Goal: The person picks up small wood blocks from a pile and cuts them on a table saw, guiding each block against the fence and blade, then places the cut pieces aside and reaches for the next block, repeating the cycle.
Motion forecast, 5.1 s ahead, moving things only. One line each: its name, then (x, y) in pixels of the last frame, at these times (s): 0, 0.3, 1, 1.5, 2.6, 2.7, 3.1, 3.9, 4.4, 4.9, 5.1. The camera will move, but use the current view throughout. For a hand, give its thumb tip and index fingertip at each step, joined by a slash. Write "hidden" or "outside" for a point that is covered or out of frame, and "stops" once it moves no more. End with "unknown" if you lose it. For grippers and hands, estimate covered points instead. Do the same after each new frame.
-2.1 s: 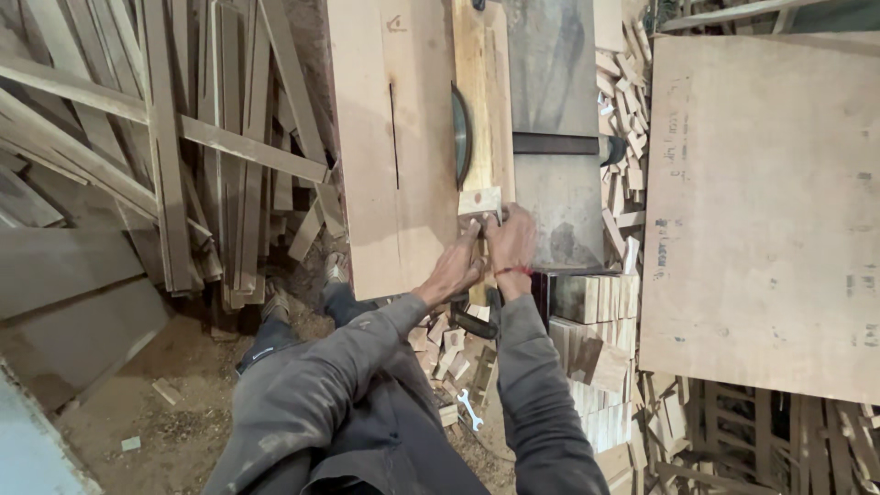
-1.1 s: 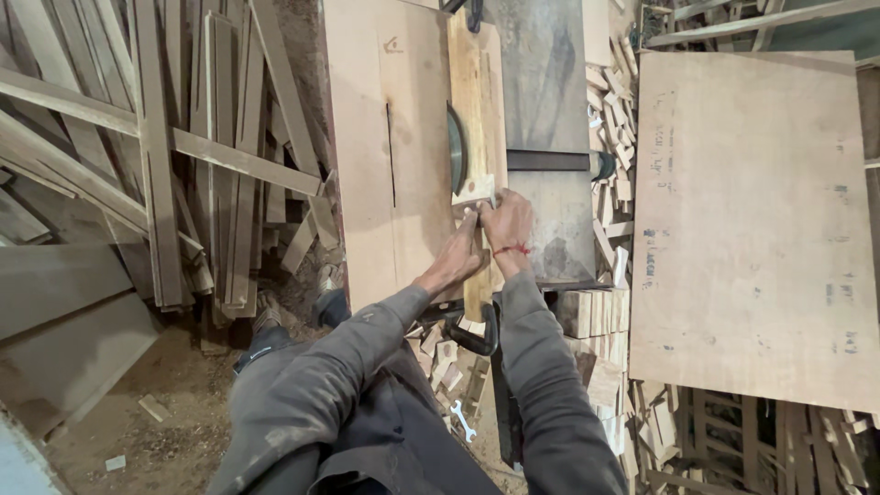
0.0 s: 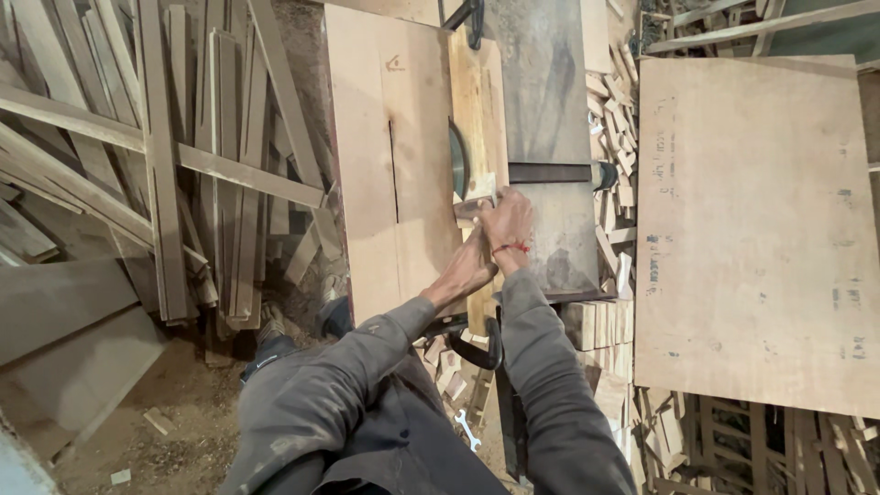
pale wood block with dark knot: (476, 197) (479, 184) (476, 289) (466, 363) (476, 264) (477, 257) (479, 248) (478, 217) (478, 206) (479, 201) (480, 199)
left hand: (492, 263)/(488, 211) (498, 255)/(490, 199) (459, 288)/(459, 257) (409, 231)/(422, 212) (453, 302)/(449, 281) (467, 293)/(465, 262) (484, 291)/(474, 251) (496, 279)/(482, 235) (510, 255)/(497, 227) (510, 250)/(494, 220) (510, 248)/(495, 218)
right hand: (483, 198)/(495, 192) (480, 192)/(493, 185) (493, 298)/(499, 278) (465, 370)/(467, 355) (488, 271)/(493, 266) (489, 263)/(495, 258) (490, 254)/(499, 253) (494, 217)/(499, 215) (494, 205)/(499, 204) (494, 199)/(499, 195) (494, 198)/(500, 193)

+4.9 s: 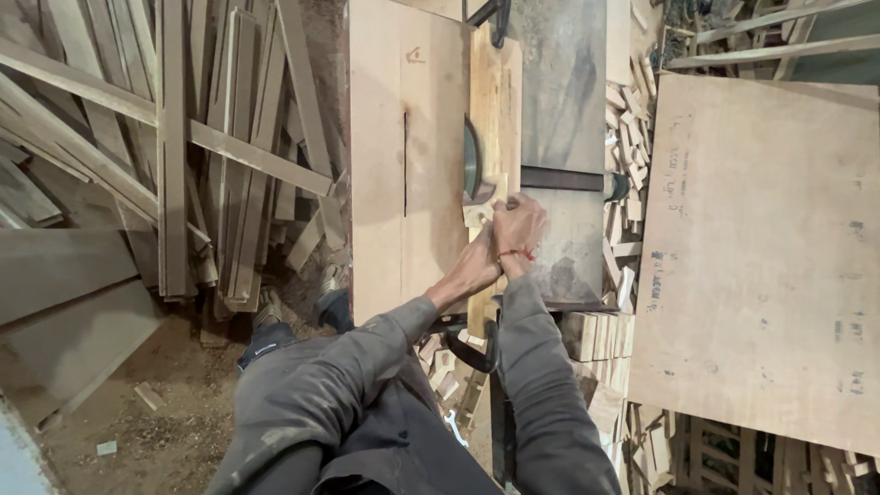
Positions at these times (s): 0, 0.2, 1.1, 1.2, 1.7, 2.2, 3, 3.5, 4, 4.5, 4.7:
pale wood block with dark knot: (484, 201) (486, 199) (523, 219) (480, 298) (487, 395) hidden hidden hidden hidden hidden hidden
reddish-brown wood block: hidden hidden hidden hidden hidden (592, 407) (470, 380) (470, 302) (476, 255) (478, 249) (479, 236)
left hand: (511, 253)/(498, 222) (512, 250)/(499, 219) (475, 285)/(478, 255) (449, 310)/(445, 271) (406, 326)/(416, 309) (412, 411)/(421, 400) (461, 351)/(468, 353) (415, 315)/(417, 316) (474, 288)/(476, 250) (479, 293)/(473, 251) (482, 281)/(475, 238)
right hand: (500, 200)/(505, 196) (499, 199)/(506, 195) (532, 232)/(539, 227) (505, 307)/(511, 294) (497, 387)/(503, 374) (580, 405)/(617, 415) (465, 412)/(501, 353) (482, 312)/(488, 302) (491, 260)/(502, 259) (491, 254)/(501, 257) (492, 243)/(502, 244)

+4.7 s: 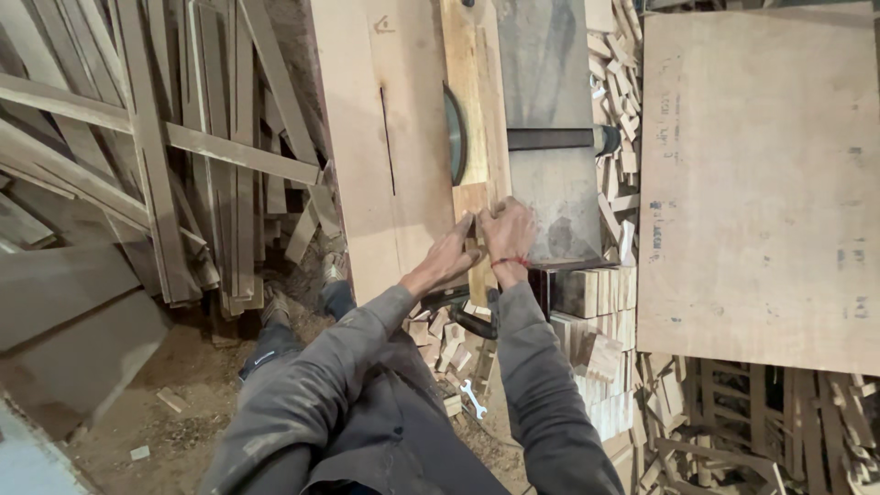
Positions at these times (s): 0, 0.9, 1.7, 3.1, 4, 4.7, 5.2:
reddish-brown wood block: (472, 206) (469, 190) (471, 174) (485, 122) (390, 246) (436, 302) (474, 252)
narrow reddish wood offcut strip: hidden hidden hidden (458, 166) (403, 264) hidden hidden
left hand: (479, 251)/(468, 209) (491, 254)/(477, 207) (490, 238)/(482, 191) (461, 273)/(467, 246) (373, 257)/(365, 239) (419, 301)/(419, 289) (448, 271)/(442, 259)
right hand: (485, 211)/(496, 211) (482, 187)/(494, 187) (481, 170)/(494, 170) (491, 118)/(504, 116) (454, 325)/(455, 308) (465, 313)/(464, 296) (488, 246)/(494, 237)

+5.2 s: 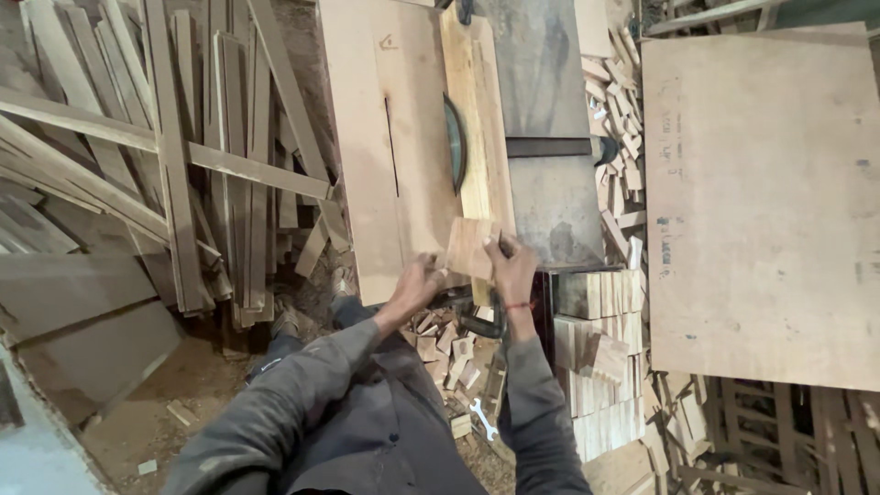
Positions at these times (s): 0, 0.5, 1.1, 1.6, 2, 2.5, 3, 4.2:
reddish-brown wood block: (473, 247) (479, 227) (476, 207) (475, 190) (474, 179) (471, 172) (470, 163) (479, 124)
left hand: (448, 266)/(442, 256) (477, 259)/(470, 223) (485, 261)/(475, 219) (486, 242)/(471, 204) (486, 231)/(469, 194) (491, 231)/(482, 189) (491, 223)/(482, 181) (480, 257)/(481, 235)
right hand: (486, 240)/(492, 233) (491, 230)/(500, 228) (489, 211)/(498, 211) (486, 190)/(494, 192) (484, 180)/(493, 178) (481, 168)/(492, 169) (481, 158)/(490, 157) (476, 118)/(487, 117)

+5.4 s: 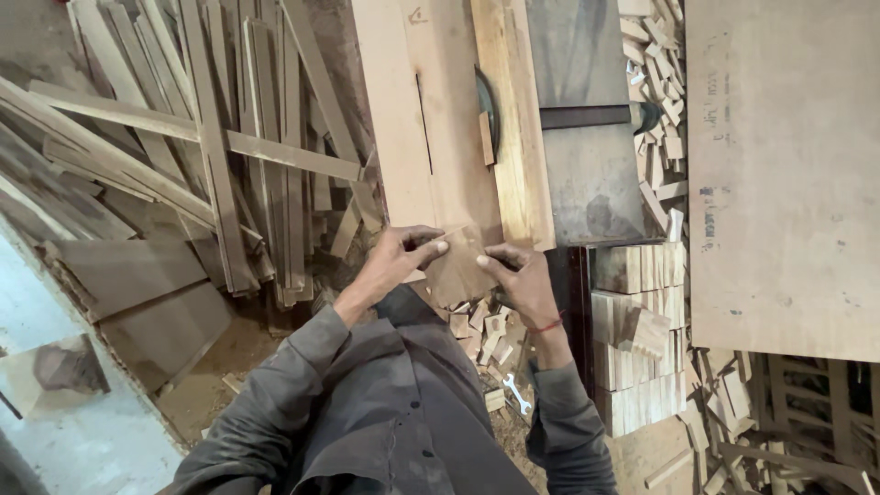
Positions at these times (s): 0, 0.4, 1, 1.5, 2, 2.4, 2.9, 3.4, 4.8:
reddish-brown wood block: (458, 268) (455, 286) (438, 180) (454, 100) (495, 275) (495, 241) (510, 232) (519, 197) (517, 98)
left hand: (441, 246)/(444, 240) (442, 265)/(442, 251) (427, 184)/(420, 186) (456, 91)/(443, 79) (484, 272)/(490, 246) (479, 260)/(486, 252) (482, 244)/(491, 246) (519, 238)/(517, 200) (489, 244)/(495, 220)
right hand: (480, 262)/(483, 257) (475, 279)/(477, 273) (509, 279)/(508, 267) (490, 310)/(487, 297) (520, 300)/(530, 283) (512, 256)/(514, 244) (520, 248)/(524, 235) (526, 197)/(535, 196) (511, 94)/(522, 93)

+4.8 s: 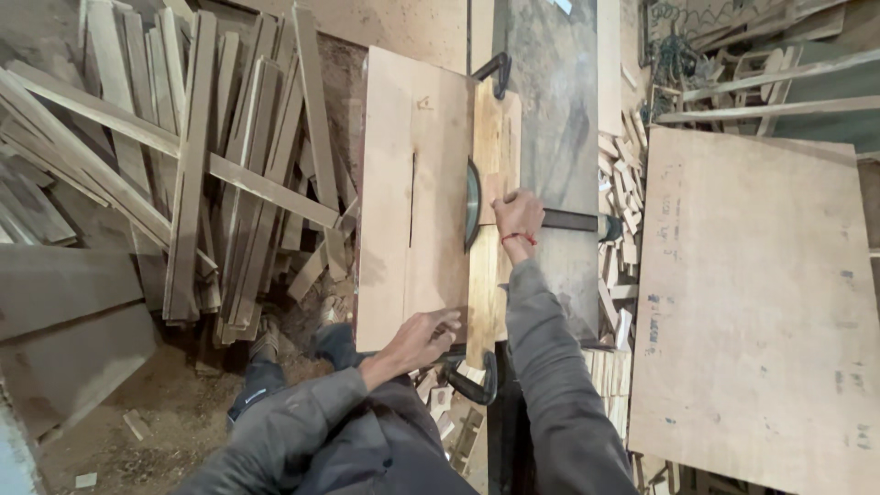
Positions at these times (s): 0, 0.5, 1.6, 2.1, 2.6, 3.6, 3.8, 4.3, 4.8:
reddish-brown wood block: (496, 201) (534, 144) (474, 306) (479, 294) (482, 264) (481, 245) (482, 242) (484, 235) (491, 227)
left hand: (447, 335)/(457, 312) (424, 328)/(432, 305) (444, 323)/(452, 300) (479, 342)/(477, 297) (484, 314)/(475, 269) (499, 306)/(491, 255) (502, 303)/(489, 251) (512, 293)/(489, 246) (519, 281)/(500, 233)
right hand: (492, 196)/(502, 197) (540, 149)/(549, 157) (485, 305)/(496, 300) (490, 304)/(501, 299) (491, 272)/(500, 272) (492, 247)/(501, 244) (492, 245)/(502, 241) (493, 236)/(502, 233) (493, 227)/(504, 222)

